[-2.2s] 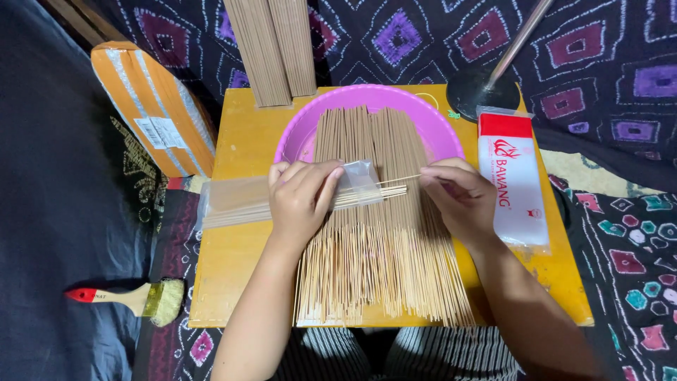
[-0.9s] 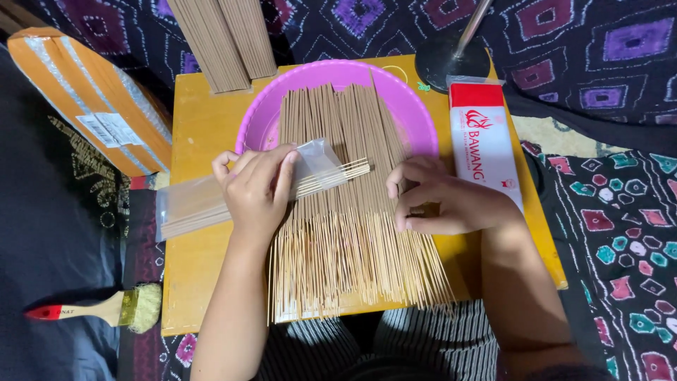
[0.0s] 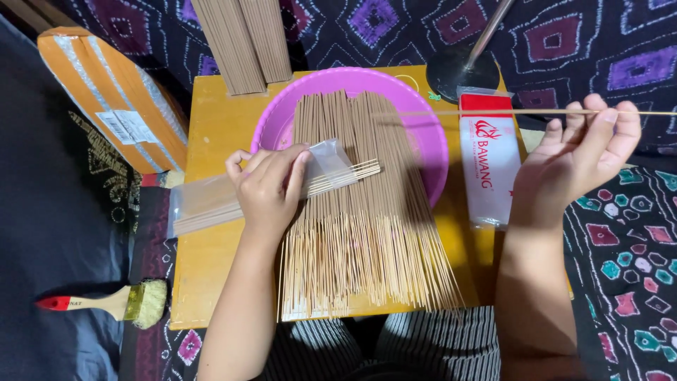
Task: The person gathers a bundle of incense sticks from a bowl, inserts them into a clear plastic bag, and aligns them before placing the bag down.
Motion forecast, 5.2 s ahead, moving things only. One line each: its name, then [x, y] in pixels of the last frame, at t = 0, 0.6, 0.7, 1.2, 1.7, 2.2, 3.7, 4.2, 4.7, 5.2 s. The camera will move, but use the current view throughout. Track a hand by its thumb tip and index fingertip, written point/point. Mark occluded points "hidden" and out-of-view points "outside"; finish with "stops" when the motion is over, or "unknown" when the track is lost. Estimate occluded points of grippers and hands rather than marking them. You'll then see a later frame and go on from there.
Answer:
incense stick: [529, 111] [501, 125] [482, 128] [399, 157] [353, 171] [362, 173] hidden hidden hidden hidden
incense stick: hidden hidden hidden hidden hidden hidden [525, 132] [484, 129] [482, 133] [391, 158]
left hand: [304, 150]/[304, 150] [303, 152]/[305, 150] [303, 152]/[305, 150] [305, 153]/[307, 150] [308, 156]/[313, 156] [310, 160]/[314, 159] [292, 159]/[298, 158] [296, 153]/[300, 154] [295, 154]/[297, 153] [305, 160]/[310, 160]
right hand: [612, 117]/[628, 102] [566, 113]/[584, 98] [543, 113]/[565, 99] [458, 136]/[526, 100] [389, 182]/[383, 174] [385, 182]/[386, 175] [569, 136]/[576, 135] [573, 121]/[634, 112] [565, 122]/[636, 107] [483, 126]/[502, 113]

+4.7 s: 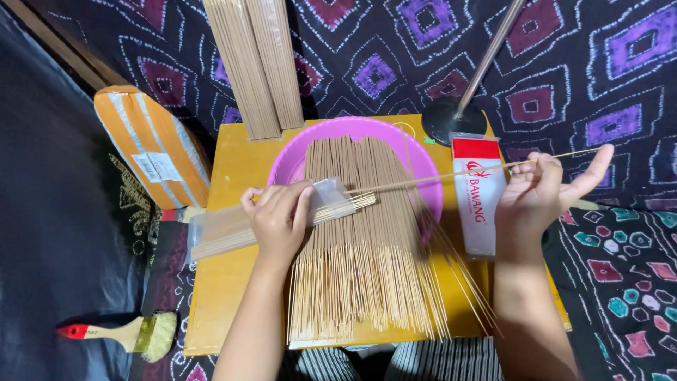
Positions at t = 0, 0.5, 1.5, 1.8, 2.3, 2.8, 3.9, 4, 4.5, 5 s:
clear plastic bag of incense sticks: [271, 220] [279, 224] [280, 222] [280, 219] [279, 219] [278, 220] [281, 223] [282, 225] [279, 230] [279, 231]
incense stick: [474, 171] [393, 192] hidden hidden hidden hidden hidden hidden hidden hidden
incense stick: hidden hidden hidden hidden [435, 236] [463, 180] [479, 173] [467, 187] [441, 201] [443, 197]
left hand: [307, 187]/[310, 185] [316, 191]/[320, 192] [312, 192]/[317, 193] [311, 190]/[315, 192] [311, 189]/[316, 191] [311, 189]/[315, 189] [317, 195]/[322, 194] [318, 195]/[324, 195] stops
right hand: [545, 162]/[607, 150] [473, 165]/[490, 155] [442, 206]/[435, 207] [454, 249]/[440, 255] [436, 212]/[420, 213] [460, 178]/[458, 174] [443, 188]/[538, 157] [431, 189]/[508, 149] [485, 177]/[522, 157] [482, 177]/[570, 173]

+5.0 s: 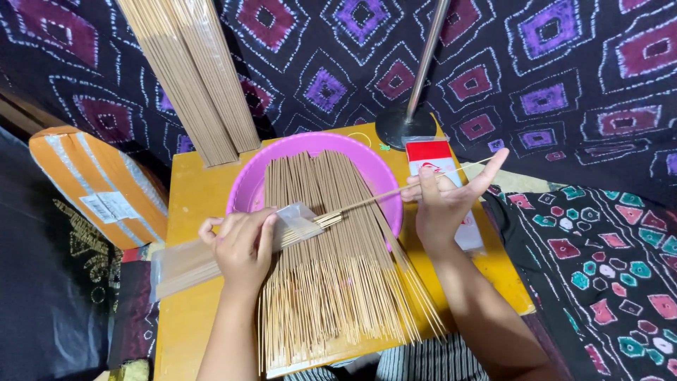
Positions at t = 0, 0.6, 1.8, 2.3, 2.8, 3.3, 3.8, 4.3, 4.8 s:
incense stick: [394, 193] [339, 209] [327, 219] [326, 221] hidden hidden hidden hidden hidden
incense stick: hidden hidden hidden hidden hidden [392, 243] [393, 226] [459, 149] [431, 159]
right hand: [424, 169]/[499, 153] [376, 192]/[372, 185] [358, 212]/[354, 206] [347, 219]/[344, 213] [406, 244]/[396, 255] [399, 267]/[395, 268] [403, 246]/[396, 244] [508, 141]/[549, 130] [469, 139]/[537, 124]

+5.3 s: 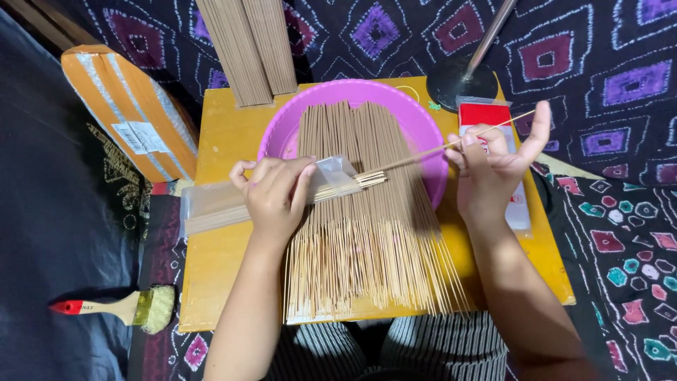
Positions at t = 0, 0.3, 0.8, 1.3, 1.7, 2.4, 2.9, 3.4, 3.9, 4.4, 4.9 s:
incense stick: [418, 157] [368, 170] [366, 183] hidden hidden hidden hidden hidden hidden hidden hidden
right hand: [469, 139]/[541, 109] [447, 147]/[451, 139] [396, 185]/[389, 173] [399, 185]/[396, 177] [399, 188]/[398, 176] [392, 191]/[391, 185] [391, 190]/[392, 186] [392, 189]/[392, 183] [396, 187]/[395, 179] [427, 241]/[410, 245] [413, 255]/[405, 257]

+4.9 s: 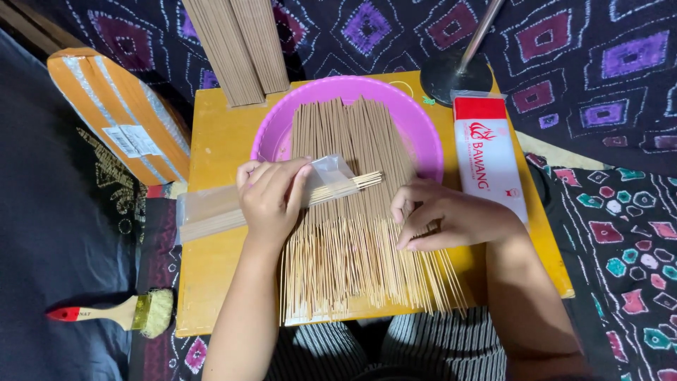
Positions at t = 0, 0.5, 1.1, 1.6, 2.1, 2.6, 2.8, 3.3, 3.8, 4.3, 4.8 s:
incense stick: hidden [400, 212] [479, 133] [506, 132] [477, 142] [369, 167] [364, 176] hidden hidden hidden hidden
incense stick: hidden hidden hidden hidden hidden hidden hidden hidden hidden [383, 209] [471, 133]
right hand: [409, 250]/[401, 252] [404, 241]/[396, 241] [501, 143]/[508, 144] [595, 128]/[667, 112] [563, 129]/[620, 108] [445, 137]/[448, 137] [400, 167]/[403, 159] [394, 175]/[390, 163] [382, 239]/[377, 242] [387, 230]/[380, 236] [501, 142]/[544, 127]

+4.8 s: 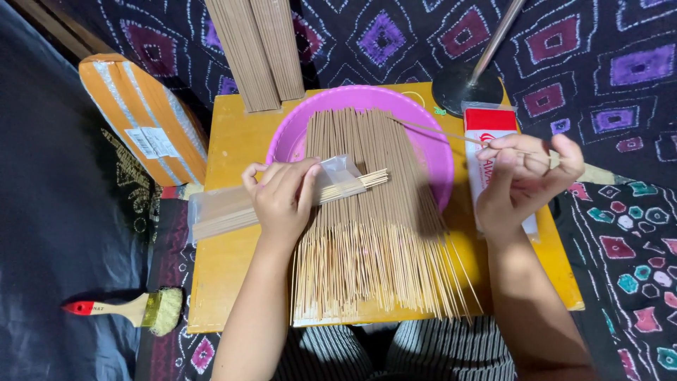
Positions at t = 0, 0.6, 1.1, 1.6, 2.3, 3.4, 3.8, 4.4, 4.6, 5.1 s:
clear plastic bag of incense sticks: [277, 199] [275, 201] [276, 201] [276, 201] [275, 202] [244, 246] [232, 253] [221, 272] [219, 275] [211, 283]
incense stick: [481, 143] [523, 124] [502, 142] [450, 149] [363, 174] hidden hidden hidden hidden hidden
left hand: [315, 164]/[317, 162] [314, 164]/[317, 162] [314, 164]/[316, 164] [315, 164]/[317, 164] [317, 174]/[322, 171] [208, 198]/[196, 201] [190, 207]/[191, 228] [140, 240]/[150, 252] [133, 244]/[155, 256] [178, 268]/[113, 253]
right hand: [511, 153]/[553, 138] [585, 130]/[675, 136] [574, 131]/[657, 119] [526, 132]/[597, 109] [387, 180]/[380, 173] [254, 195]/[256, 177] [237, 187]/[230, 187] [243, 219]/[256, 204] [235, 235]/[255, 213] [223, 238]/[243, 233]

